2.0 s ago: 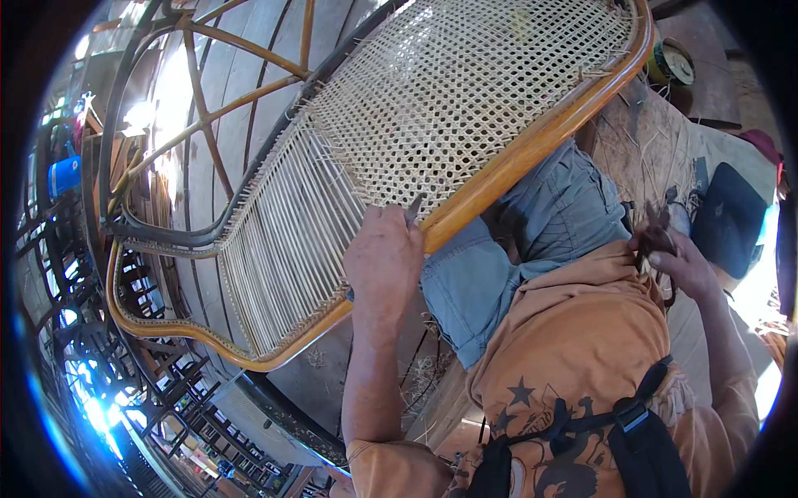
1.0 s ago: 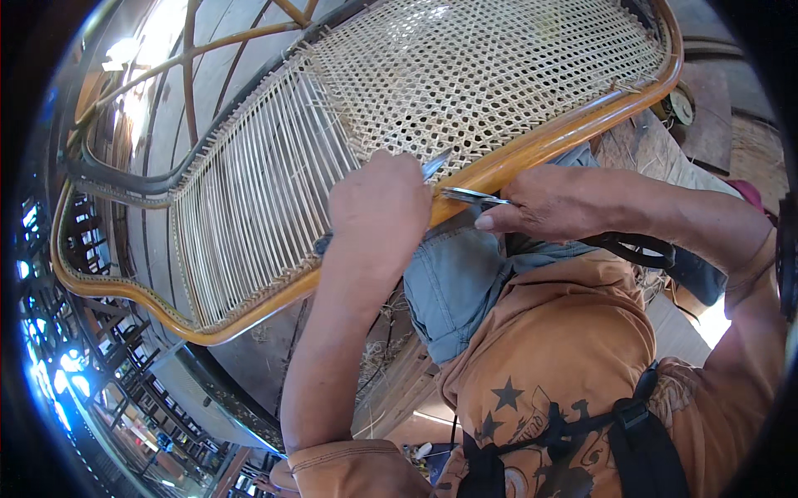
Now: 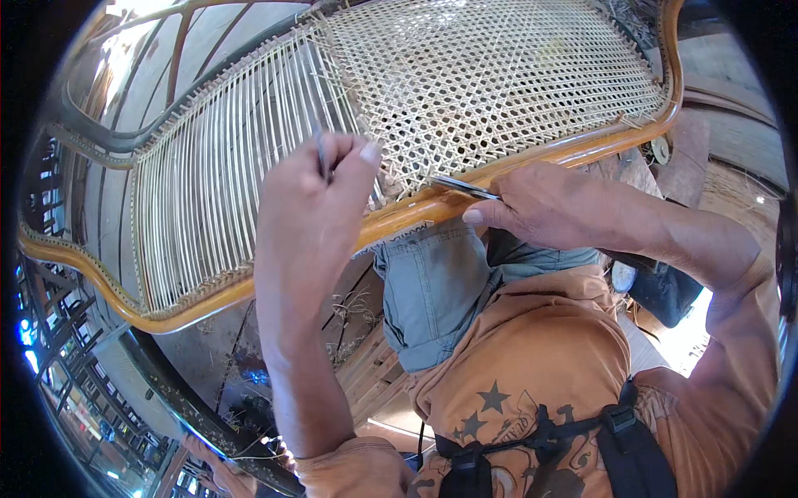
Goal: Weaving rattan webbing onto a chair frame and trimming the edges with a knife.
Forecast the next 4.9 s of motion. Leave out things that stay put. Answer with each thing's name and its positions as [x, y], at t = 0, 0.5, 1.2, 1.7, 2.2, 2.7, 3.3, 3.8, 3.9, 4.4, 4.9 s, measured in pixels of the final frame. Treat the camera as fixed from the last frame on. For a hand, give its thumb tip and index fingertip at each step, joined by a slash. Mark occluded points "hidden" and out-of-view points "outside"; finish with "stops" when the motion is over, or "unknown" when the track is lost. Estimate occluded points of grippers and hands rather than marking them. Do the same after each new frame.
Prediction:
small knife with dark handle: [325, 167] [428, 216] [420, 176] [408, 224] [411, 233] [336, 305] [373, 283] [376, 281] [374, 280] [350, 286] [361, 280]
metal shears with black loop handles: [486, 195] [512, 180] [534, 206] [478, 213] [470, 216] [551, 274] stops
left hand: [369, 150]/[363, 174] [426, 203]/[416, 199] [425, 185]/[405, 187] [414, 214]/[407, 211] [417, 218]/[410, 213] [342, 274]/[357, 290] [379, 266]/[386, 272] [383, 264]/[383, 258] [384, 263]/[383, 256] [359, 271]/[364, 265] [369, 267]/[373, 262]
right hand: [470, 224]/[499, 220] [495, 198]/[520, 224] [526, 217]/[556, 245] [467, 232]/[488, 238] [467, 245]/[486, 238] [558, 254]/[555, 225] [447, 194]/[432, 186] [458, 186]/[430, 174] [453, 185]/[428, 174] [448, 182]/[432, 177] [452, 178]/[443, 174]

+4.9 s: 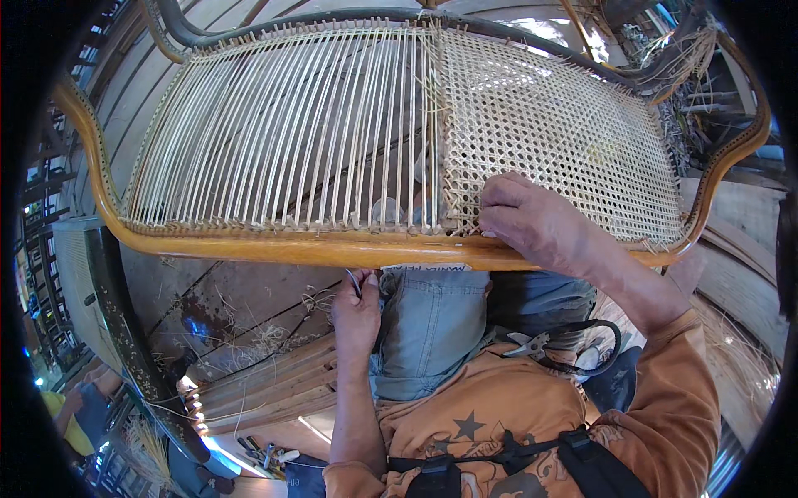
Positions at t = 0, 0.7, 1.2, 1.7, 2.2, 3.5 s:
small knife with dark handle: [357, 288] [358, 286] [359, 285] [360, 285] [359, 285] [461, 197]
left hand: [370, 279]/[375, 275] [372, 280]/[378, 279] [373, 278]/[377, 273] [375, 276]/[376, 271] [373, 276]/[375, 272] [457, 224]/[439, 205]
right hand: [497, 235]/[492, 229] [488, 223]/[496, 212] [489, 218]/[498, 212] [495, 225]/[505, 225] [488, 212]/[507, 209] [483, 217]/[479, 211]

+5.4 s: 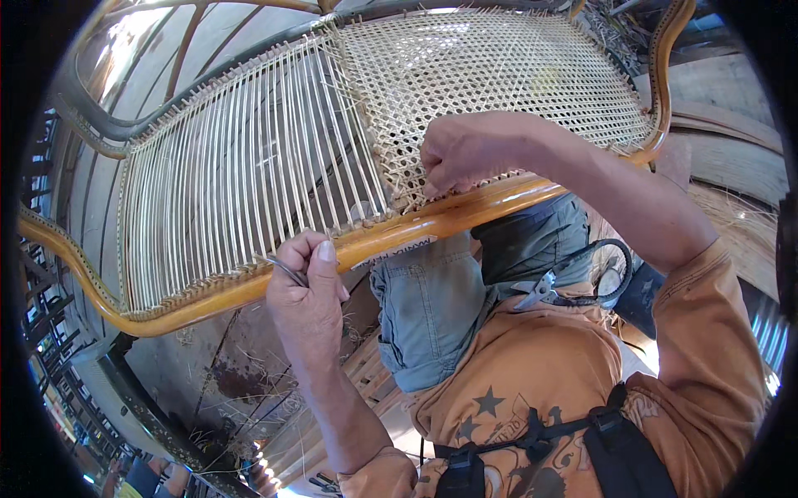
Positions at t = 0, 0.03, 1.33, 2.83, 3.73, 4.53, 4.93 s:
small knife with dark handle: [294, 275] [295, 276] [421, 332] [467, 236] [467, 238] [453, 241] [455, 244]
left hand: [324, 243]/[327, 242] [324, 243]/[327, 242] [439, 307]/[441, 272] [390, 229]/[388, 216] [333, 337]/[327, 341] [402, 270]/[389, 227] [404, 271]/[391, 227]
right hand: [437, 195]/[454, 191] [436, 194]/[453, 190] [471, 340]/[449, 323] [484, 265]/[496, 244] [483, 267]/[496, 246] [469, 268]/[480, 250] [465, 273]/[469, 245]

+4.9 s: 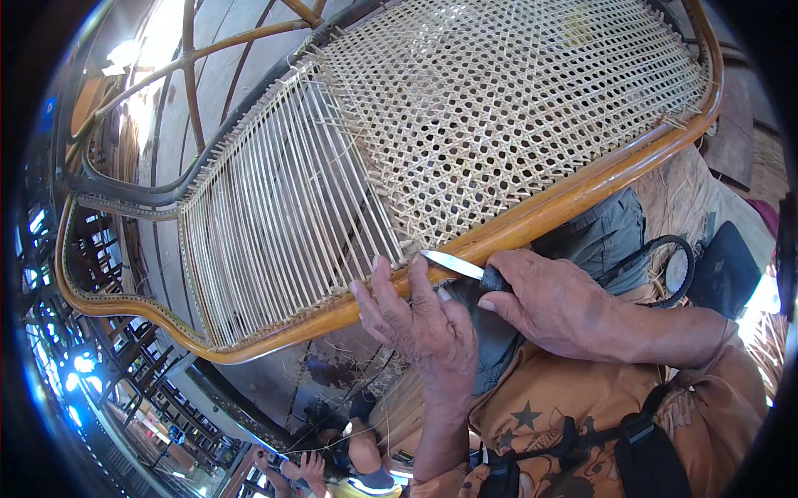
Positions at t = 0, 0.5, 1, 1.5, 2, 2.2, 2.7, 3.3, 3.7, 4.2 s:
small knife with dark handle: [480, 274] [490, 283] [425, 308] [442, 280] [414, 317] [406, 315] [400, 305] [522, 273] [495, 248] [478, 238]
left hand: [437, 300]/[416, 262] [452, 332]/[425, 309] [435, 312]/[436, 286] [456, 284]/[420, 255] [426, 307]/[409, 275] [415, 306]/[406, 283] [405, 300]/[407, 284] [438, 240]/[414, 192] [438, 207]/[398, 129] [435, 214]/[400, 141]
right hand: [490, 307]/[498, 270] [510, 313]/[513, 277] [459, 244]/[448, 234] [446, 251]/[432, 240] [444, 240]/[423, 234] [438, 236]/[425, 224] [428, 235]/[424, 206] [518, 305]/[525, 284] [509, 271]/[517, 247] [500, 256]/[499, 232]

